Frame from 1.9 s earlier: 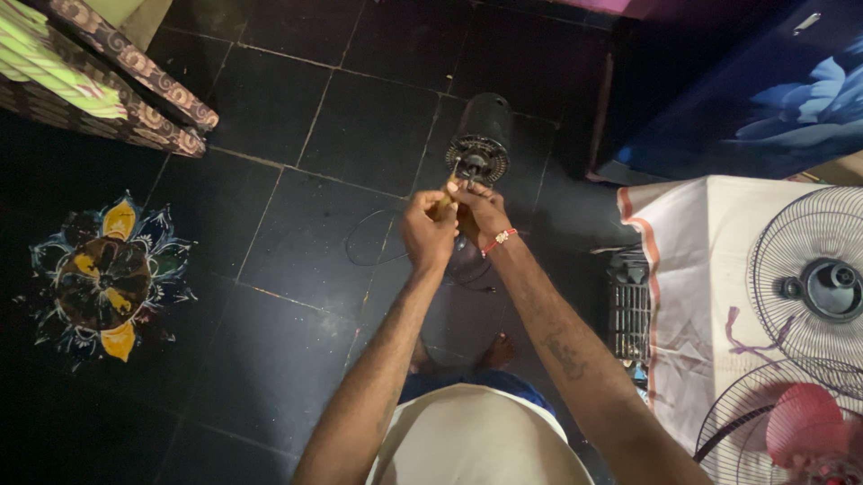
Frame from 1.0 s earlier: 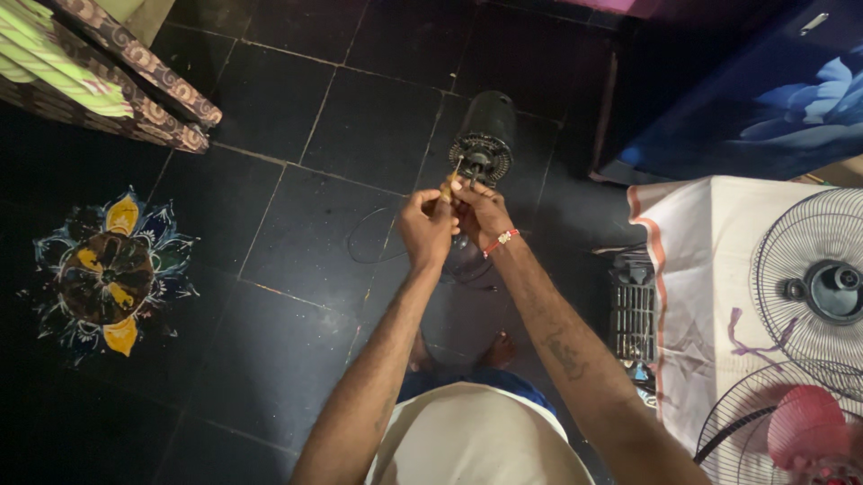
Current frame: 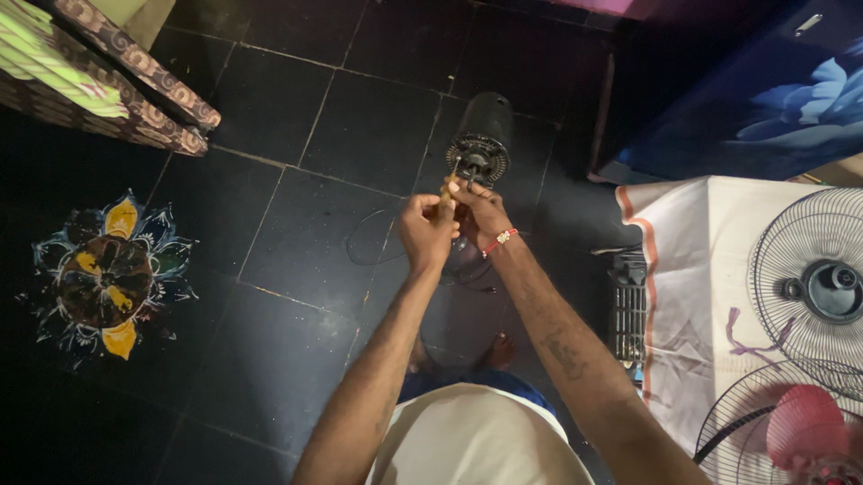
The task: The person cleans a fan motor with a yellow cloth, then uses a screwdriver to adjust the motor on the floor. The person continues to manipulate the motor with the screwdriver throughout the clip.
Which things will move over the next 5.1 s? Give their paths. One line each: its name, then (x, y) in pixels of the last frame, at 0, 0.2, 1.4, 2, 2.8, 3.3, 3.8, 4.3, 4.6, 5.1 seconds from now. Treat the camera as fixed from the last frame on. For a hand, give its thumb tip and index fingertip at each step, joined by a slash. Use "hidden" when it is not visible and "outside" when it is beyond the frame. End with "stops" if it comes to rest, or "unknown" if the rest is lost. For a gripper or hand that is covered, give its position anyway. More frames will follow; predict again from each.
right hand: (453, 183)/(448, 179) (455, 182)/(447, 182) (503, 124)/(479, 139) (503, 127)/(501, 144) stops

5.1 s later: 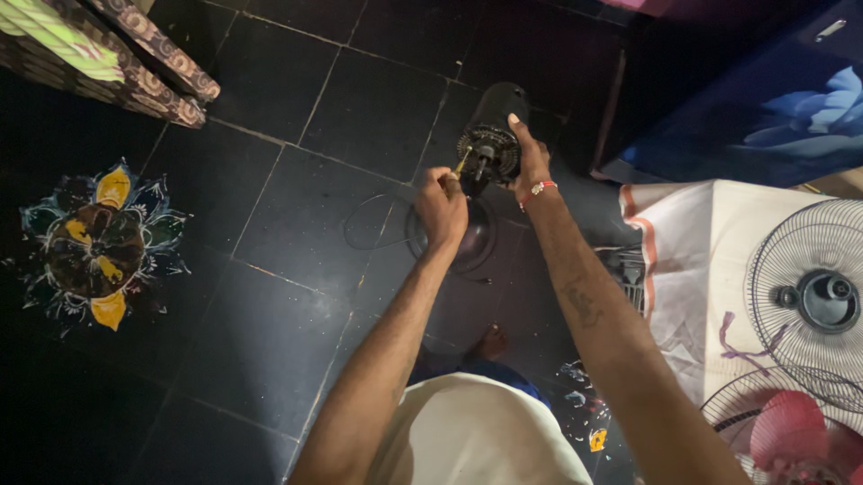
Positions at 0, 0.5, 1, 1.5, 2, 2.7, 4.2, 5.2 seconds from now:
right hand: (514, 118)/(509, 135) (512, 122)/(528, 138) stops

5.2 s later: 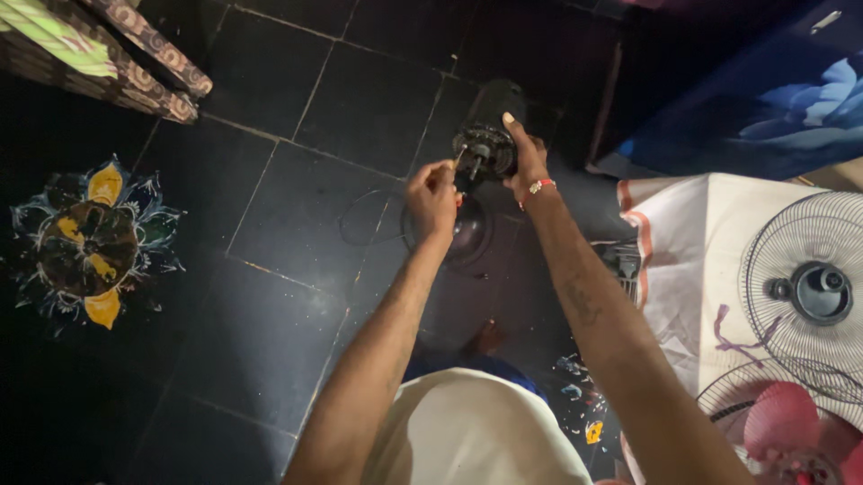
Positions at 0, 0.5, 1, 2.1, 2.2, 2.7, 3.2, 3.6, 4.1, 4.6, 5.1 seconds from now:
left hand: (449, 168)/(453, 168) (458, 173)/(452, 171) (458, 175)/(449, 169) (460, 180)/(450, 172) (455, 175)/(452, 180) (444, 177)/(439, 183) (445, 172)/(441, 184) (442, 170)/(444, 192) (449, 175)/(433, 169) (453, 176)/(447, 171) (447, 177)/(447, 171)

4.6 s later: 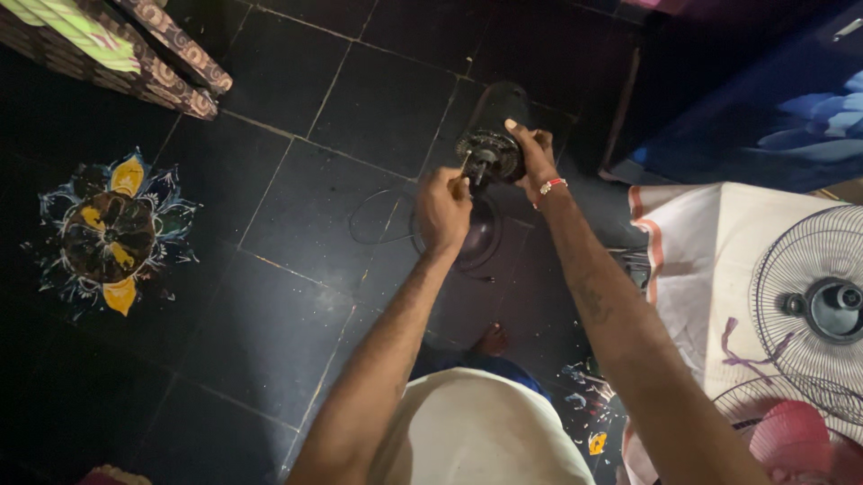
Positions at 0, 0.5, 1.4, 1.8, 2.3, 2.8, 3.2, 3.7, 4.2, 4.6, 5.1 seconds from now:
right hand: (511, 124)/(528, 129) (513, 125)/(526, 130) (513, 123)/(526, 130) (512, 124)/(527, 129) (511, 123)/(523, 130) (510, 122)/(526, 130) (511, 126)/(528, 135) (500, 157)/(545, 89) (490, 137)/(508, 81) (500, 149)/(526, 94) (503, 149)/(528, 99)

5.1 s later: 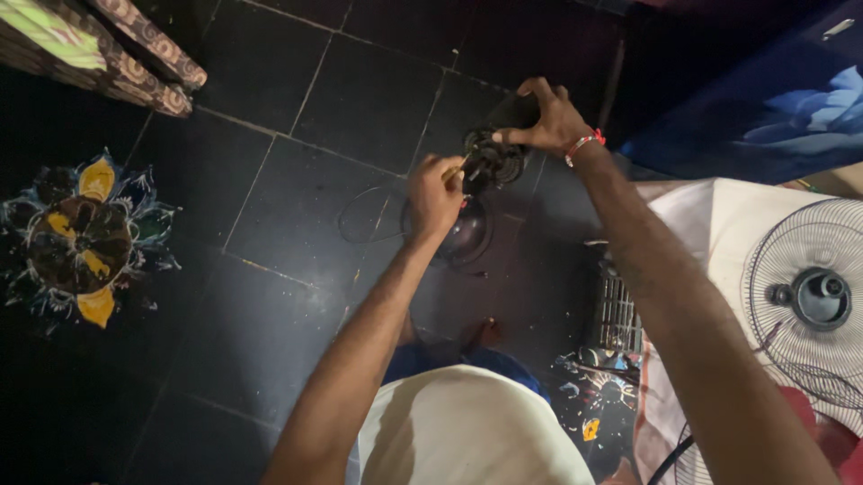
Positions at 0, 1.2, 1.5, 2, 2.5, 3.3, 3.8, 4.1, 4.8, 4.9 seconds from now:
black fan motor on a pedestal stand: (506, 133) (493, 128) (491, 128) (488, 131) stops
right hand: (499, 144)/(523, 93) (497, 136)/(488, 82) stops

